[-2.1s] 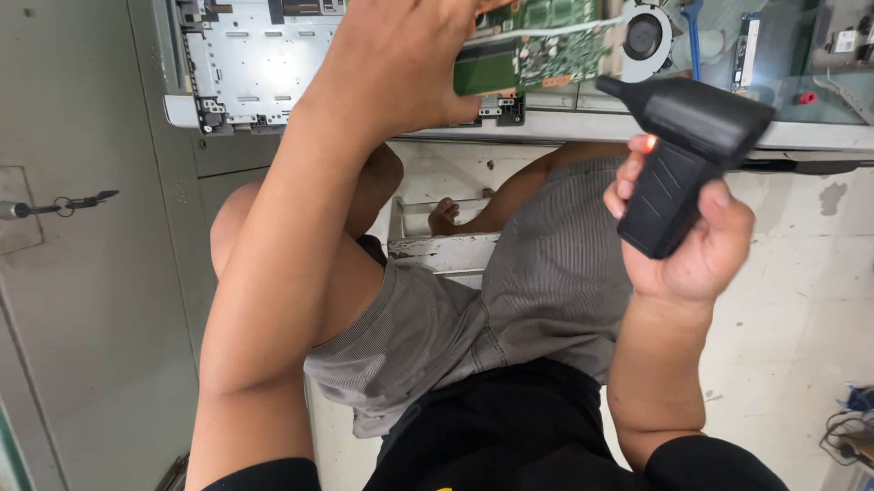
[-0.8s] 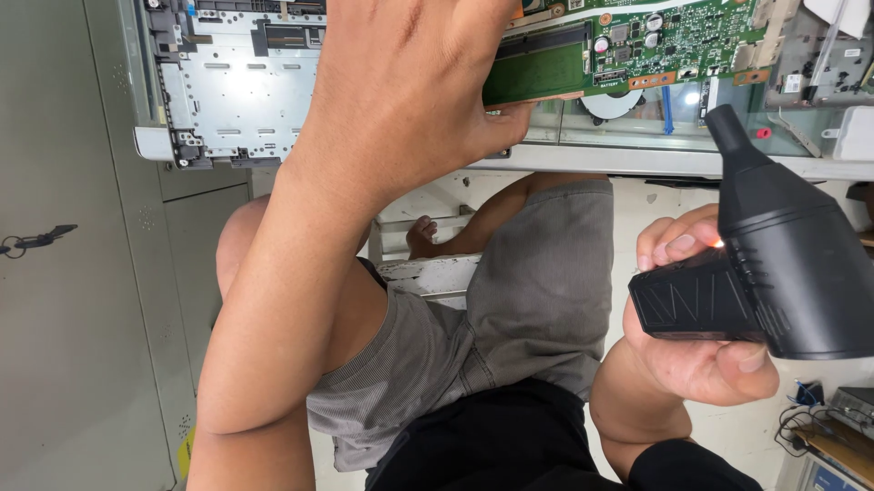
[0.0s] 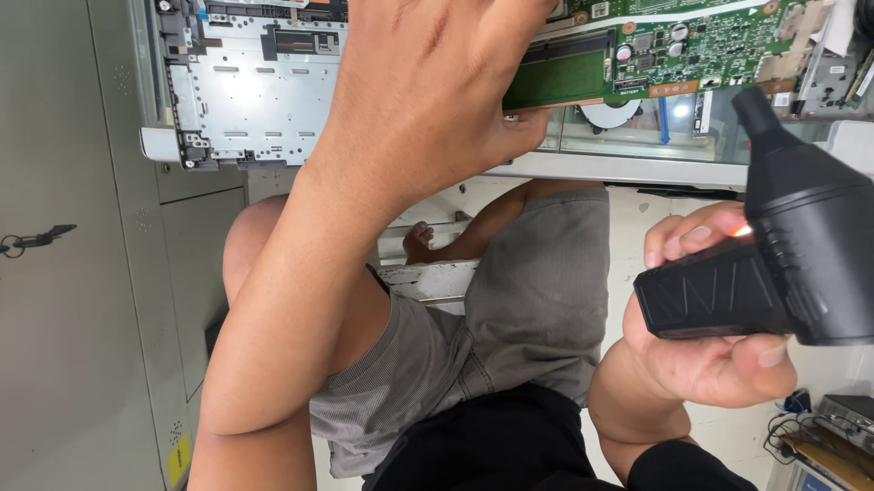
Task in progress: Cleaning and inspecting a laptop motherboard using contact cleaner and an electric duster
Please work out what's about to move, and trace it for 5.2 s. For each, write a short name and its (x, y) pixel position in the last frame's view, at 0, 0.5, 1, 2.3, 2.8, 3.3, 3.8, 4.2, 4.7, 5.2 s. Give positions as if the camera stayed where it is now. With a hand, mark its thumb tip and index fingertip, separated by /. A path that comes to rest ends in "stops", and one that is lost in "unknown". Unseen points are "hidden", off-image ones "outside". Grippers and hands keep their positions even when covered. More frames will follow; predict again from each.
green laptop motherboard: (625, 46) (643, 38) (627, 43) (666, 41) (673, 48) (679, 32) (696, 24) (698, 18) outside (695, 24)
black electric air duster: (789, 245) (798, 246) (827, 101) (731, 269) (753, 271) (785, 263) (867, 228) outside outside outside
left hand: (552, 80)/outside (565, 86)/(525, 20) (656, 59)/outside outside outside outside outside/(614, 19) outside/(612, 48) (685, 7)/(685, 19) outside
right hand: (767, 345)/(716, 232) (777, 339)/(720, 224) (850, 216)/(750, 91) (729, 358)/(660, 254) (769, 370)/(682, 254) (804, 373)/(708, 241) outside/(771, 201) outside/(771, 170) outside/(780, 131) outside/(844, 143)

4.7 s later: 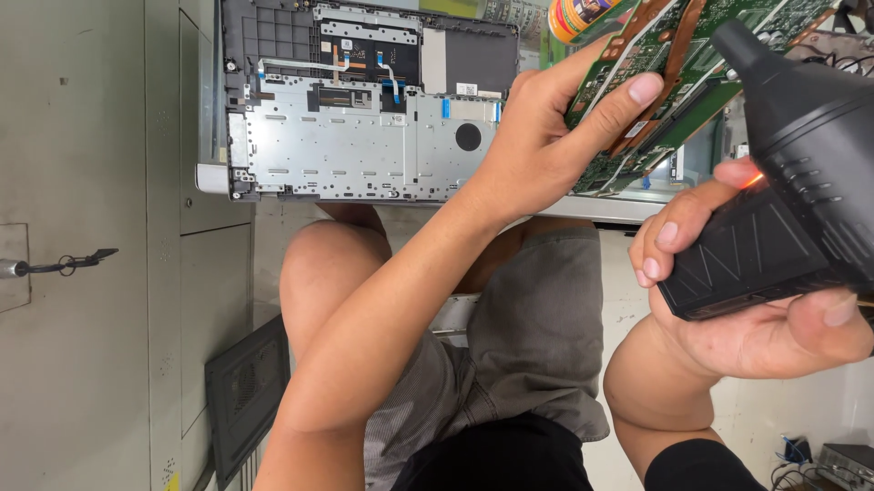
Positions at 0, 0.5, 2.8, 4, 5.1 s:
green laptop motherboard: (676, 79) (657, 95) (641, 118) (626, 74) (714, 57)
black electric air duster: (799, 184) (830, 197) (712, 287) outside outside
left hand: (649, 85)/(650, 91) (623, 55)/(622, 59) (555, 56)/(530, 76) (560, 73)/(575, 70) (663, 111)/(642, 129)
right hand: (834, 298)/(726, 172) outside/(772, 181) (734, 372)/(641, 280) outside/(773, 200) outside/(810, 209)

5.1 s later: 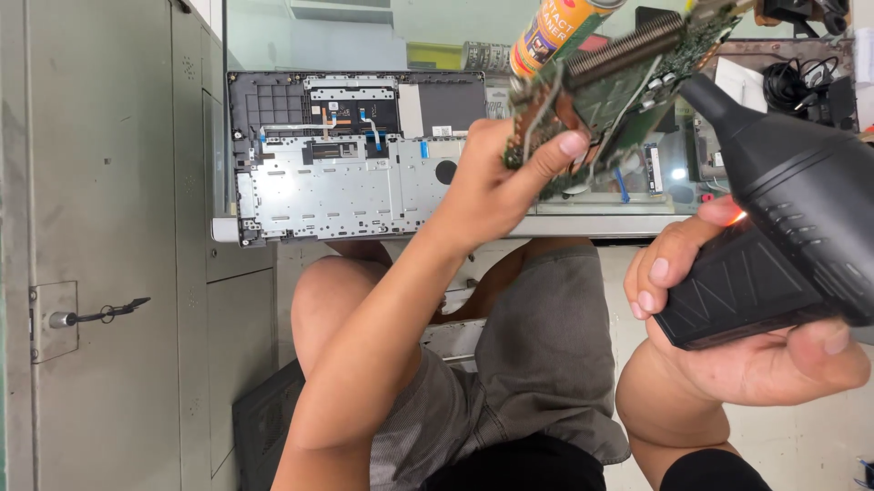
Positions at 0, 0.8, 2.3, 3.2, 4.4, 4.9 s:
green laptop motherboard: (615, 95) (640, 97) (610, 133) (602, 135) stops
black electric air duster: (785, 218) (732, 300) (788, 263) (798, 271) (800, 270) (791, 252)
left hand: (578, 144)/(572, 159) (578, 148)/(618, 93) (556, 134)/(567, 144) (550, 131)/(556, 153) (546, 132)/(549, 151) (550, 132)/(554, 164)
right hand: (835, 332)/(717, 215) (781, 392)/(657, 280) (826, 361)/(741, 260) (836, 370)/(746, 268) (821, 357)/(741, 268) (825, 347)/(732, 259)

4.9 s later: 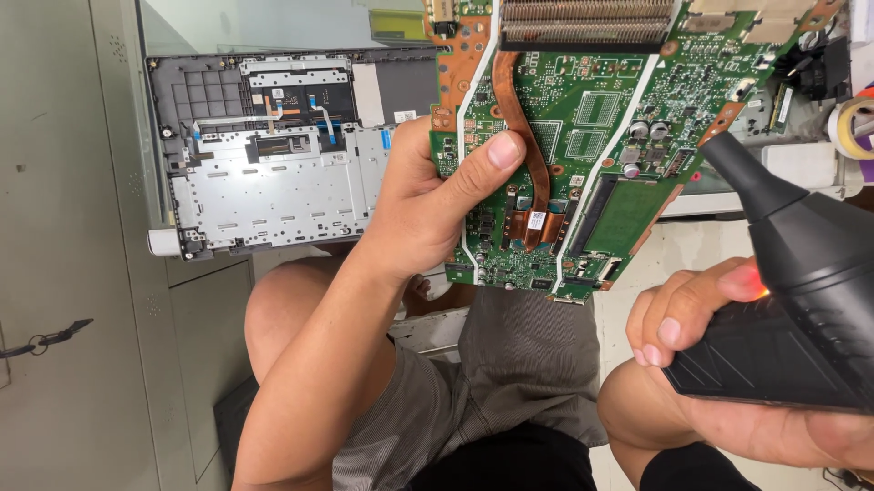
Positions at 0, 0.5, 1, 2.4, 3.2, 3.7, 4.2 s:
green laptop motherboard: (580, 143) (582, 140) (576, 138) (513, 102) (529, 116) (537, 110) (559, 127)
black electric air duster: (806, 293) (812, 297) (805, 291) (626, 305) (662, 205) (699, 195) (684, 244)
left hand: (515, 142)/(524, 175) (518, 142)/(512, 179) (514, 137)/(519, 163) (396, 61)/(395, 9) (469, 71)/(493, 50) (484, 80)/(498, 93) (508, 82)/(533, 75)
right hand: (847, 421)/(732, 293) (862, 451)/(741, 296) outside/(736, 287) (646, 355)/(592, 283) (685, 273)/(591, 201) (748, 267)/(642, 173) (730, 272)/(660, 196)

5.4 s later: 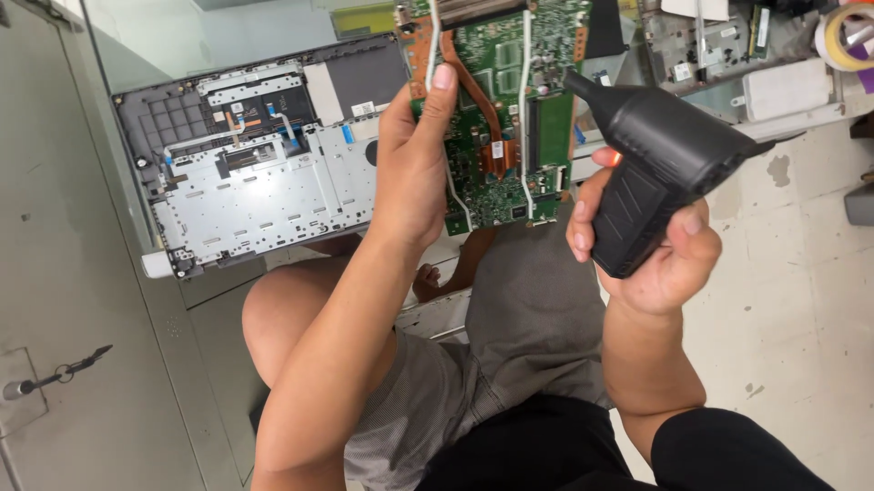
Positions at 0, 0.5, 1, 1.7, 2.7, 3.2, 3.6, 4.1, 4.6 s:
green laptop motherboard: (503, 116) (496, 115) (497, 119) (500, 118) (495, 119) (471, 124) (429, 116) (472, 108) (515, 105)
black electric air duster: (658, 161) (656, 160) (663, 152) (648, 151) (639, 155) (608, 146) (615, 157) (625, 171) (660, 151)
left hand: (444, 76)/(466, 53) (442, 78)/(460, 68) (448, 79)/(464, 63) (446, 80)/(467, 64) (440, 82)/(463, 70) (404, 85)/(434, 106) (373, 82)/(409, 63) (410, 57)/(425, 74) (463, 48)/(478, 56)
right hand: (682, 211)/(599, 157) (676, 206)/(599, 158) (682, 199)/(604, 146) (670, 200)/(593, 147) (657, 210)/(586, 150) (634, 210)/(566, 151) unknown

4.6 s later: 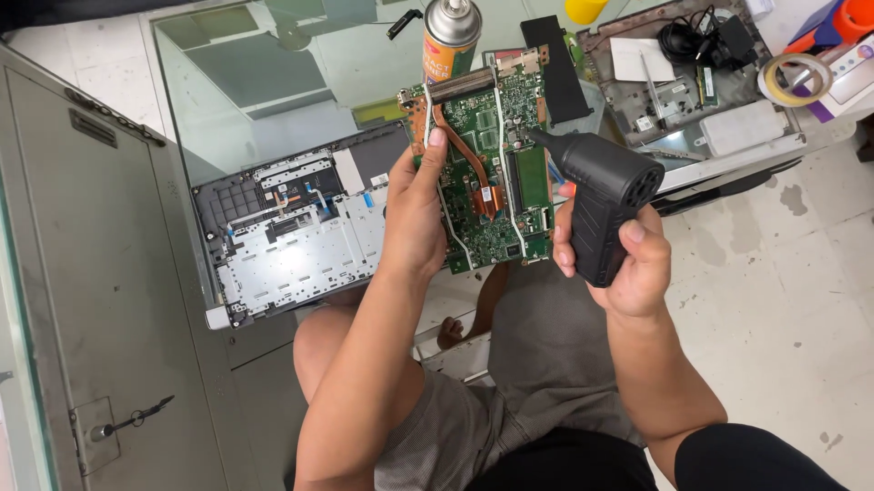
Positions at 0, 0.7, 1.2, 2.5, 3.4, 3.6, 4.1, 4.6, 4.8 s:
green laptop motherboard: (485, 166) (483, 167) (483, 168) (490, 164) (384, 153) (383, 163) (369, 186) (379, 187) (398, 196)
black electric air duster: (604, 188) (606, 189) (609, 185) (618, 182) (756, 123) (757, 119) (743, 119) hidden hidden
orange contact cleaner spray can: (449, 44) (449, 44) (449, 44) (449, 44) (449, 44) (449, 44) (449, 44) (511, 126) (544, 189)
left hand: (440, 132)/(454, 135) (439, 133)/(457, 136) (437, 134)/(456, 140) (434, 120)/(447, 133) (326, 140)/(340, 120) (328, 156)/(330, 134) (314, 167)/(286, 171) (321, 155)/(326, 127) (341, 163)/(356, 132)
right hand: (627, 231)/(563, 191) (628, 234)/(564, 192) (628, 232)/(567, 189) (625, 235)/(575, 188) (729, 125)/(781, 100) (728, 116)/(769, 88) (474, 90)/(519, 46) (502, 89)/(517, 79) (530, 197)/(512, 108)

